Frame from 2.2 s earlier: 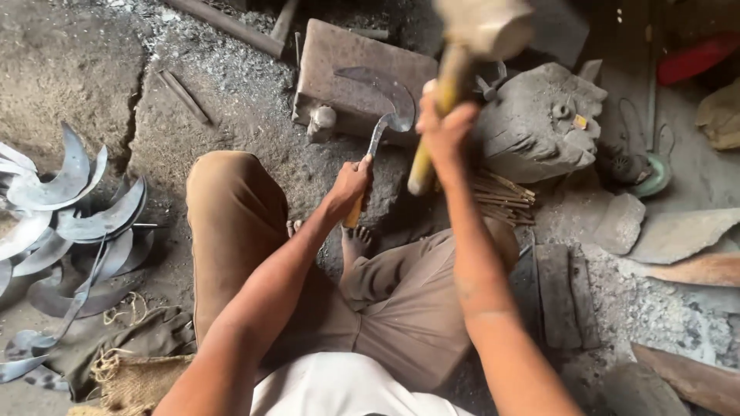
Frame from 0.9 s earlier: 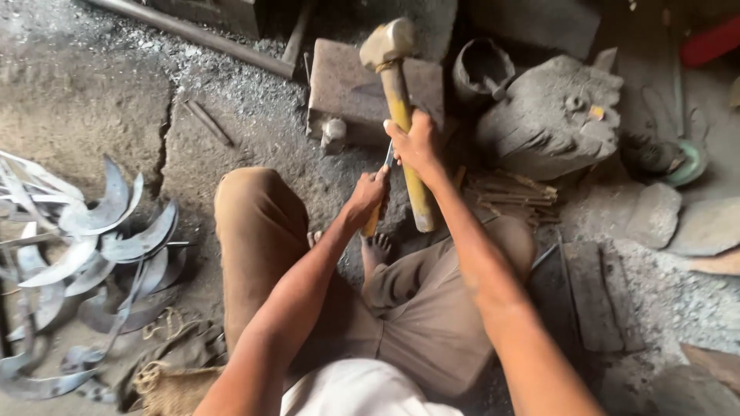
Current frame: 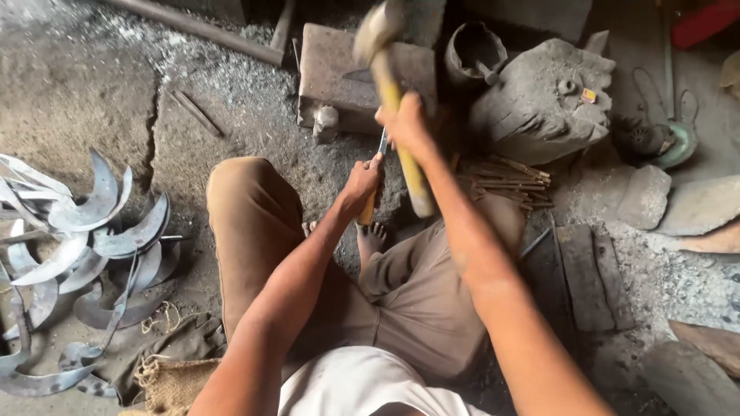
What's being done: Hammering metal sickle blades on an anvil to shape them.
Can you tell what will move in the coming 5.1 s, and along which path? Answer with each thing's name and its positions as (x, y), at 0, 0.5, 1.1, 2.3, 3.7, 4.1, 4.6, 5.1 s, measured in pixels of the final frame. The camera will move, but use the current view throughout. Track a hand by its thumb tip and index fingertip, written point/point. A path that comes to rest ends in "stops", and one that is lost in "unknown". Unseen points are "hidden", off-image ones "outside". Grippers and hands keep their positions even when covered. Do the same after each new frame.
hammer with yellow handle: (390, 90) (396, 84) (414, 89) (445, 92) (387, 108) (401, 100) (419, 83) (431, 83)
sickle with wooden handle: (385, 129) (385, 125) (385, 98) (378, 92) (358, 100) (360, 93) (347, 92) (337, 93)
left hand: (381, 154)/(381, 178) (378, 154)/(378, 178) (368, 148)/(373, 170) (359, 132)/(364, 157) (364, 144)/(377, 169) stops
right hand: (385, 97)/(397, 105) (389, 96)/(399, 104) (405, 114)/(419, 112) (422, 114)/(434, 116) (388, 136)/(400, 130) (392, 111)/(402, 113) (414, 100)/(430, 100) (417, 110)/(429, 107)

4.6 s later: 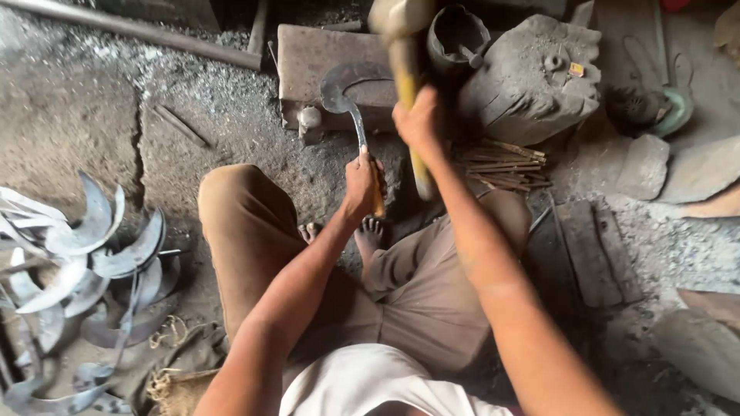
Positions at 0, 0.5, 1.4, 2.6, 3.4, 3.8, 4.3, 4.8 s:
hammer with yellow handle: (406, 79) (418, 77) (404, 100) (406, 125) (396, 121) (404, 69) (385, 95) (393, 97)
sickle with wooden handle: (335, 97) (325, 99) (312, 100) (316, 88) (296, 112) (331, 136) (316, 127) (322, 135)
left hand: (363, 146)/(379, 167) (358, 146)/(376, 166) (350, 145)/(369, 165) (274, 71)/(245, 43) (290, 120)/(286, 114) (329, 153)/(329, 141) (321, 137)/(325, 145) (313, 133)/(321, 139)
right hand: (403, 96)/(419, 94) (406, 106)/(419, 101) (406, 123)/(416, 118) (369, 160)/(380, 151) (381, 124)/(385, 127) (393, 86)/(409, 77) (384, 120)/(402, 94) (393, 124)/(403, 113)

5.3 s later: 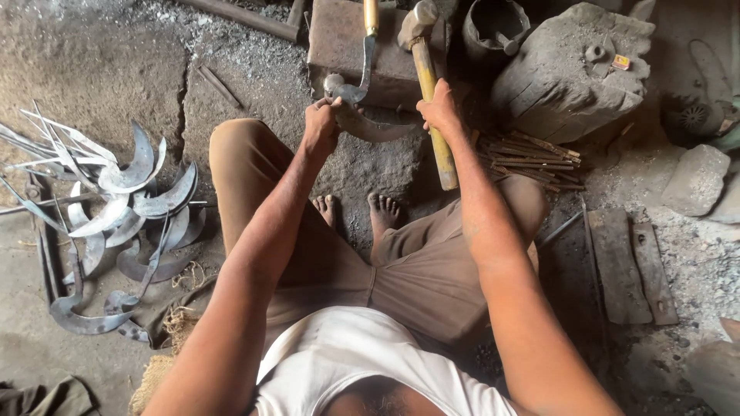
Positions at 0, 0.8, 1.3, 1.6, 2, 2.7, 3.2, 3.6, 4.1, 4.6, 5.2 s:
hammer with yellow handle: (425, 76) (408, 72) (436, 80) (434, 80) (434, 81) (464, 55) (409, 94) (390, 90) (402, 95) (404, 63) (416, 50)
sickle with wooden handle: (349, 92) (351, 91) (349, 93) (346, 91) (339, 67) (321, 73) (334, 85) (328, 70) (329, 79) (359, 84) (365, 79)
left hand: (340, 97)/(346, 99) (354, 98)/(339, 105) (330, 97)/(342, 107) (331, 91)/(342, 102) (334, 68)/(339, 67) (334, 82)/(317, 97) (344, 86)/(317, 90) (345, 79)/(318, 93) (254, 0)/(266, 17) (264, 25)/(287, 45) (290, 56)/(302, 58)
right hand: (422, 104)/(432, 93) (415, 98)/(421, 93) (431, 108)/(440, 102) (430, 106)/(437, 101) (427, 108)/(438, 106) (467, 29)/(445, 64) (406, 76)/(411, 108) (388, 89)/(399, 116) (393, 89)/(406, 120) (388, 93)/(391, 96) (399, 78)/(397, 84)

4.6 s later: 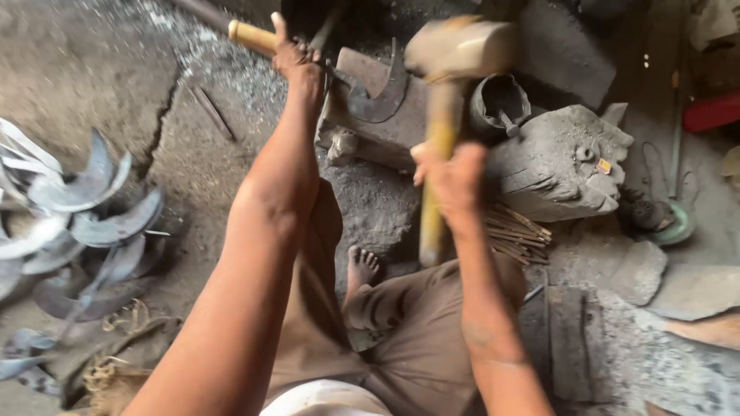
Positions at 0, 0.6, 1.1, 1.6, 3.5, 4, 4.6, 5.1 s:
hammer with yellow handle: (442, 127) (446, 110) (441, 144) (434, 156) (521, 104) (522, 97) (465, 124) (428, 131)
sickle with wooden handle: (363, 104) (375, 105) (376, 124) (366, 130) hidden hidden (337, 113) (328, 117)
left hand: (271, 19)/(294, 46) (298, 63)/(311, 68) (303, 30)/(314, 41) (302, 35)/(310, 45) unknown
right hand: (420, 153)/(421, 156) (431, 137)/(428, 144) (427, 170)/(431, 178) (417, 181)/(425, 183) (477, 125)/(482, 129) (480, 114)/(482, 123) (445, 152)/(452, 152) (424, 132)/(445, 128)

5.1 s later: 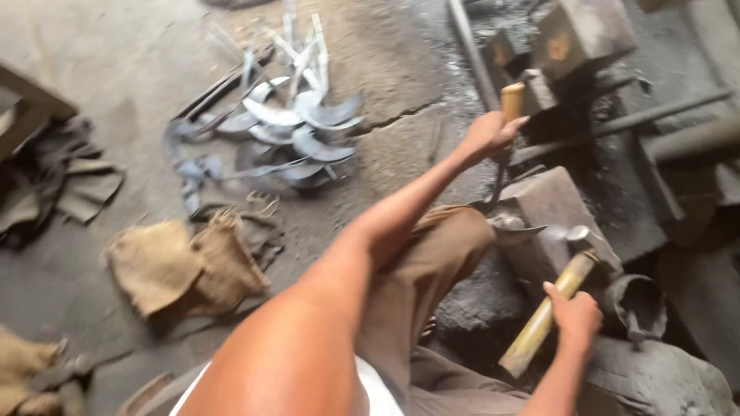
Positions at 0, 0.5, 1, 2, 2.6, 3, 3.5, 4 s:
hammer with yellow handle: (563, 289) (560, 277) (560, 277) (560, 277) (560, 277) (560, 277) (557, 285) (581, 277)
sickle blade with bare tang: (203, 169) (203, 169) (203, 169) (203, 169) (251, 150) (293, 102) (571, 171) (535, 202)
left hand: (523, 122)/(505, 137) outside (246, 135)/(238, 141) (216, 172)/(185, 171) (233, 154)/(232, 162) (284, 138)/(294, 158) (533, 181)/(523, 184) (517, 220)/(510, 229)
right hand: (547, 288)/(563, 303) (588, 298)/(589, 303) (584, 306)/(586, 311) (570, 288)/(572, 292) (567, 290)/(569, 291) (583, 305)/(583, 306) (547, 289)/(548, 299) (560, 266)/(553, 268)

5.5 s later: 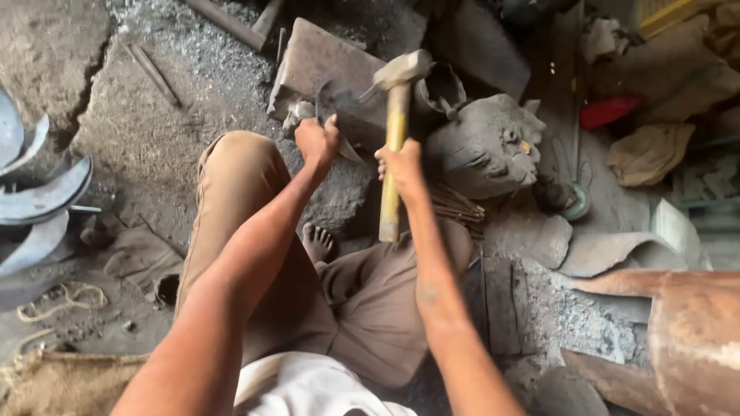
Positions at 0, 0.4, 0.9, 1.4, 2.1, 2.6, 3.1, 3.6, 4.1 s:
hammer with yellow handle: (395, 125) (516, 78) (423, 150) (468, 178) (445, 145) (447, 157) (449, 137) (441, 165) (439, 207)
sickle blade with bare tang: (332, 95) (330, 103) (337, 74) (302, 122) (307, 135) (290, 155) (263, 151) (236, 103) (330, 185)
left hand: (331, 125)/(316, 137) (327, 127)/(313, 139) (320, 101)/(321, 92) (296, 125)/(296, 125) (300, 149)/(296, 152) (277, 158)/(275, 161) (257, 163)/(257, 159) (220, 140)/(219, 171) (352, 203)/(345, 200)
right hand: (380, 153)/(388, 155) (457, 112)/(466, 118) (391, 161)/(402, 165) (429, 130)/(419, 148) (392, 121)/(392, 137) (409, 121)/(395, 149) (399, 108)/(391, 138) (400, 156)/(409, 167) (438, 287)/(442, 295)

